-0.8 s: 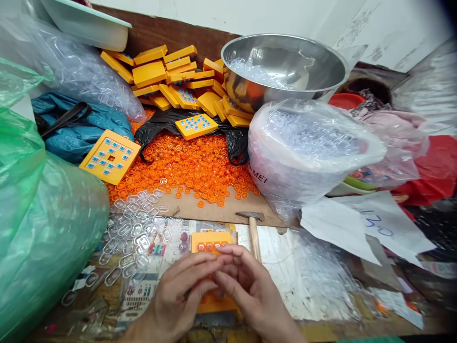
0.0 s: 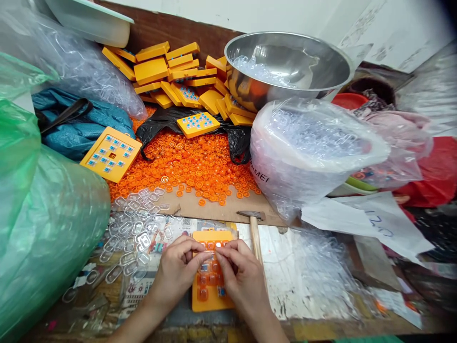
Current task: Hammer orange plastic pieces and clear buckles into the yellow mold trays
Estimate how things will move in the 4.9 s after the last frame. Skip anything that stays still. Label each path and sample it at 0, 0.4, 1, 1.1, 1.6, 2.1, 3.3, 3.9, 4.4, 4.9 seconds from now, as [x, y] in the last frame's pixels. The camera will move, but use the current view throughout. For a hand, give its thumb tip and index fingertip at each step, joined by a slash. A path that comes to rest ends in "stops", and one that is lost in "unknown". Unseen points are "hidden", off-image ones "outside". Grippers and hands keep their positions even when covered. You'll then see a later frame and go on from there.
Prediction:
clear plastic buckle: hidden hidden hidden hidden hidden [296, 238] [222, 291] [222, 290] [215, 291] [220, 290]
left hand: [207, 251]/[206, 254] [208, 250]/[208, 258] [209, 249]/[206, 254] [209, 249]/[207, 254] [208, 248]/[206, 253] [207, 246]/[207, 248] [209, 291]/[225, 283] [208, 289]/[221, 282] [214, 261]/[207, 242] [213, 260]/[209, 244]
right hand: [221, 252]/[212, 252] [224, 252]/[209, 250] [224, 246]/[221, 249] [266, 251]/[259, 243] [314, 248]/[309, 241] [302, 234]/[311, 227] [230, 288]/[225, 292] [231, 286]/[225, 284] [230, 275]/[233, 247] [309, 141]/[319, 143]

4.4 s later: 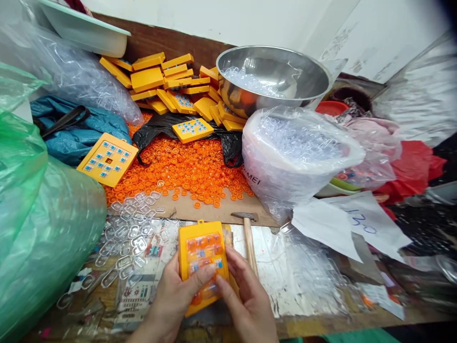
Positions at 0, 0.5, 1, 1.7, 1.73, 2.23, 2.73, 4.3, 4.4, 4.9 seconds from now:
yellow mold tray: [204, 266] [205, 270] [204, 270] [204, 266] [205, 266] [206, 266] [206, 270] [210, 269] [210, 276] [211, 278]
clear plastic buckle: hidden hidden [234, 233] [223, 269] [222, 270] [216, 267] hidden hidden hidden hidden
left hand: [208, 261]/[202, 244] [208, 260]/[204, 246] [208, 261]/[206, 252] [212, 257]/[207, 250] [212, 257]/[207, 250] [217, 267]/[206, 256] [222, 280]/[202, 266] [217, 262]/[210, 264] [220, 272]/[211, 261] [222, 275]/[212, 259]
right hand: [224, 275]/[227, 248] [295, 146]/[304, 148] [256, 225]/[248, 226] [230, 278]/[226, 264] [229, 281]/[227, 264] [221, 270]/[221, 266] [223, 271]/[234, 264] [195, 285]/[191, 279] [218, 273]/[211, 264] [218, 271]/[212, 269]

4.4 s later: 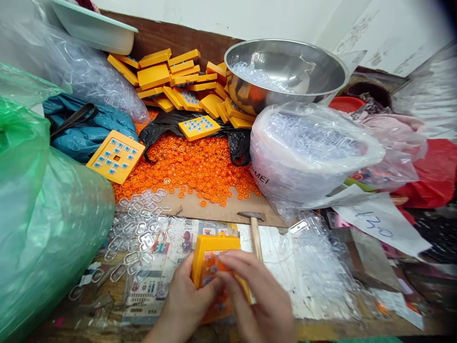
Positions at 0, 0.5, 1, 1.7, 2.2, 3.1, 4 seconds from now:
yellow mold tray: [216, 274] [218, 276] [220, 274] [223, 278] [217, 278] [219, 281] [213, 288]
left hand: [227, 271]/[217, 259] [229, 274]/[218, 258] [232, 279]/[220, 258] [231, 297]/[216, 263] [227, 287]/[211, 271] [229, 294]/[214, 270] [214, 268]/[211, 252]
right hand: [225, 272]/[218, 263] [225, 269]/[219, 267] [223, 266]/[227, 264] [231, 276]/[247, 253] [228, 280]/[239, 260] [226, 280]/[227, 252] [228, 259]/[228, 234]

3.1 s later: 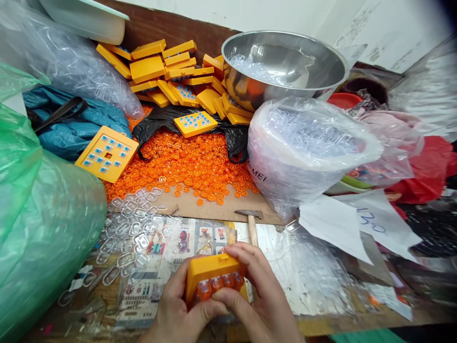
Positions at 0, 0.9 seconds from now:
yellow mold tray: [216, 283] [210, 291]
left hand: [227, 298]/[211, 271] [211, 271]/[208, 253]
right hand: [223, 281]/[225, 253] [225, 261]/[226, 234]

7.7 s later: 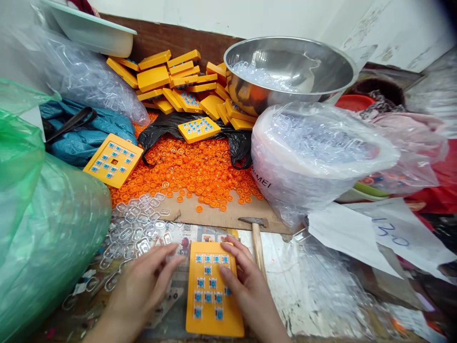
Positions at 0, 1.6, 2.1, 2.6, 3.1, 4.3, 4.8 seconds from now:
small wooden-handled hammer: [257, 243] [231, 278] [255, 258] [255, 252] stops
yellow mold tray: [215, 289] [209, 286] [209, 286] [209, 286] [211, 289] [213, 284] [213, 271]
small orange plastic piece: hidden [197, 257] [197, 257] [197, 257] hidden outside hidden
left hand: [184, 263]/[185, 252] [192, 254]/[191, 221] [195, 256]/[197, 228] [193, 259]/[187, 227] [185, 266]/[185, 235] [198, 263]/[197, 252] [197, 265]/[198, 252]
right hand: [224, 263]/[220, 247] [241, 305]/[231, 275] [253, 279]/[254, 255] [231, 264]/[224, 255] [194, 263]/[193, 261] outside outside

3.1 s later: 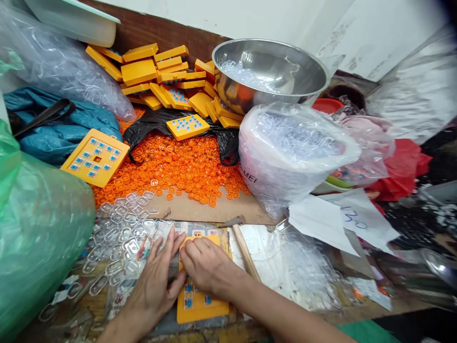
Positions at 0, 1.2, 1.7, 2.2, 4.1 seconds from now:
small wooden-handled hammer: [241, 243] [241, 243] [241, 243] [241, 243] [229, 259]
yellow mold tray: [203, 281] [205, 277] [205, 265] [206, 275] [203, 279]
left hand: [177, 263]/[176, 232] [189, 258]/[188, 247] [189, 260]/[189, 248] [192, 213]/[199, 209] [183, 240]/[183, 224]
right hand: [186, 258]/[185, 257] [448, 146]/[432, 146] [428, 104]/[405, 116] unknown

